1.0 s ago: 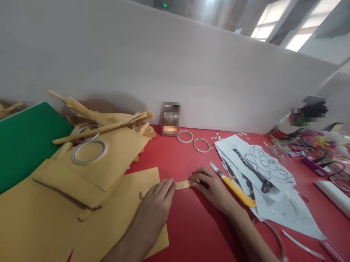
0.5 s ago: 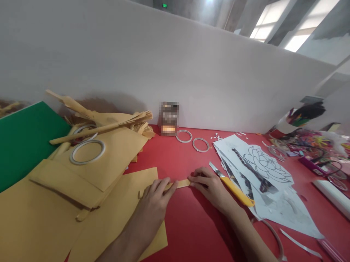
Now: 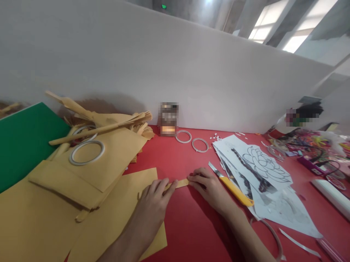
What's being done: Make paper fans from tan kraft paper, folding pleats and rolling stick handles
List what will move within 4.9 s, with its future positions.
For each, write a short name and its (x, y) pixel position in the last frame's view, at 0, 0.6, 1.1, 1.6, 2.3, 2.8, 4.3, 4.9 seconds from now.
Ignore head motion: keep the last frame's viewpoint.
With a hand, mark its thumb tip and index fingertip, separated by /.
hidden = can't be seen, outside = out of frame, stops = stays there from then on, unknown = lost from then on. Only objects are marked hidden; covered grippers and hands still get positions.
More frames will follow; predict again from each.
folded tan kraft paper strip: (176, 184) (175, 185) (172, 186) (174, 185) (168, 187) (171, 186) (168, 187) (165, 203)
left hand: (157, 197)/(177, 182) (156, 197)/(178, 184) (156, 198)/(177, 185) (155, 201)/(175, 186) (144, 200)/(155, 192) (156, 210)/(170, 192) (149, 203)/(161, 199) (148, 213)/(156, 215)
right hand: (192, 181)/(186, 181) (192, 181)/(186, 181) (185, 201)/(177, 186) (181, 201)/(179, 182) (183, 201)/(179, 182) (180, 202)/(178, 183) (181, 192)/(178, 191) (183, 197)/(181, 202)

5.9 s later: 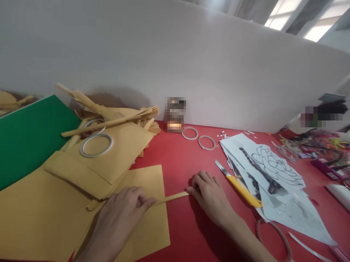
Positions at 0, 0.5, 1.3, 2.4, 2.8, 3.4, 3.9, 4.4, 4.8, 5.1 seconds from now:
folded tan kraft paper strip: (168, 198) (177, 194) (171, 195) (165, 205) (168, 195) (169, 195) (184, 185) stops
left hand: (150, 196)/(140, 209) (165, 200)/(174, 184) (172, 216)/(185, 195) (154, 225)/(164, 201) (165, 211)/(168, 188) (156, 202)/(164, 193) (163, 184)/(176, 180) (170, 187)/(179, 184) (169, 190)/(180, 189) (174, 183)/(173, 187)
right hand: (189, 185)/(194, 190) (191, 185)/(193, 183) (174, 190)/(176, 195) (186, 179)/(195, 193) (182, 189)/(176, 188) (194, 190)/(190, 194) (205, 198)/(197, 194) (201, 189)/(192, 186) (197, 190)/(191, 190) (196, 183)/(196, 189)

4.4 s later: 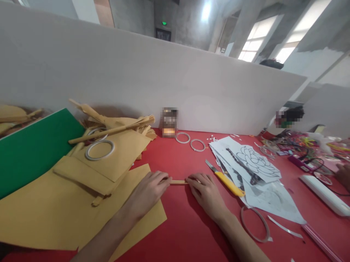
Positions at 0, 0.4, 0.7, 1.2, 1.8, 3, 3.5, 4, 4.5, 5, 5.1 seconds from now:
left hand: (166, 183)/(174, 180) (165, 185)/(174, 185) (169, 179)/(168, 184) (159, 186)/(172, 180) (164, 185)/(172, 181) (170, 184)/(175, 188) (168, 188)/(174, 190) (165, 186)/(171, 190) (165, 186)/(167, 191) (158, 202)/(170, 188) (161, 207)/(173, 189)
right hand: (192, 183)/(185, 181) (190, 184)/(184, 185) (188, 180)/(189, 185) (190, 182)/(188, 185) (190, 182)/(184, 181) (184, 185)/(180, 187) (185, 185)/(183, 191) (186, 191)/(179, 187) (188, 187)/(182, 189) (184, 202)/(177, 187) (181, 205)/(175, 188)

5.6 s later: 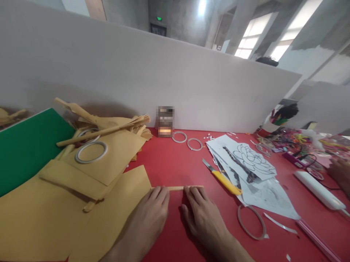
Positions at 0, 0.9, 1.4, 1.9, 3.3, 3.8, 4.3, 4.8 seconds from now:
folded tan kraft paper strip: (176, 188) (177, 189) (180, 188) (192, 189) (161, 190) (162, 188) (193, 194) (189, 193)
left hand: (159, 208)/(166, 203) (163, 204)/(169, 191) (165, 202)/(178, 187) (183, 193)/(197, 189) (181, 196)/(196, 191) (184, 197)/(196, 192) (179, 202)/(194, 193) (175, 203)/(190, 192)
right hand: (185, 204)/(181, 190) (199, 200)/(193, 194) (202, 195)/(194, 192) (200, 193)/(195, 192) (201, 200)/(195, 198) (202, 201)/(198, 203) (205, 205)/(196, 197) (197, 211)/(192, 192)

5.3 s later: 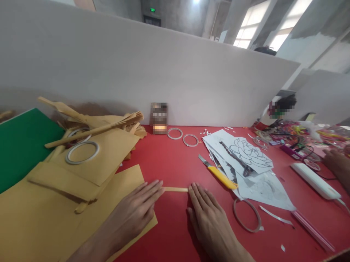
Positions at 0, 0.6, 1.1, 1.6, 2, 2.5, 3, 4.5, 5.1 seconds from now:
folded tan kraft paper strip: (173, 189) (188, 190) (165, 190) (179, 187) (178, 185) (176, 186) (176, 187) (170, 188) (170, 189)
yellow utility knife: (218, 173) (218, 173) (218, 173) (209, 167) (208, 169) (190, 161) (184, 163) (187, 159) (191, 160)
left hand: (150, 202)/(167, 189) (145, 204)/(161, 188) (138, 204)/(153, 189) (168, 205)/(177, 188) (169, 205)/(175, 187) (168, 204)/(176, 188) (167, 204)/(175, 187) (170, 202)/(179, 185) (170, 202)/(178, 184)
right hand: (192, 207)/(188, 188) (154, 212)/(160, 185) (190, 211)/(184, 189) (208, 181)/(204, 170) (206, 173)/(205, 170) (183, 156)/(183, 156) (175, 154)/(183, 167) (181, 151)/(183, 168) (186, 152)/(184, 170)

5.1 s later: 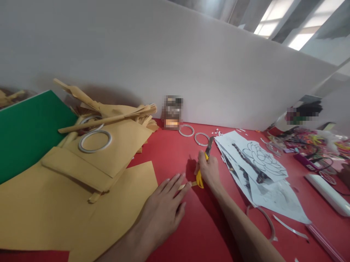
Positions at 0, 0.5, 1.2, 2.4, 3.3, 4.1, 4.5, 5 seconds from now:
folded tan kraft paper strip: (182, 187) (182, 187) (184, 186) (185, 185) (185, 186) (187, 186) (189, 185) (185, 184)
yellow utility knife: (205, 160) (208, 159) (219, 168) (227, 174) (232, 172) (218, 176) (228, 173) (245, 173)
right hand: (200, 150)/(197, 170) (203, 149)/(204, 164) (210, 166)/(211, 166) (215, 168)/(219, 176) (220, 167)/(224, 172) (205, 172)/(209, 179) (215, 168)/(217, 180) (225, 166)/(229, 173)

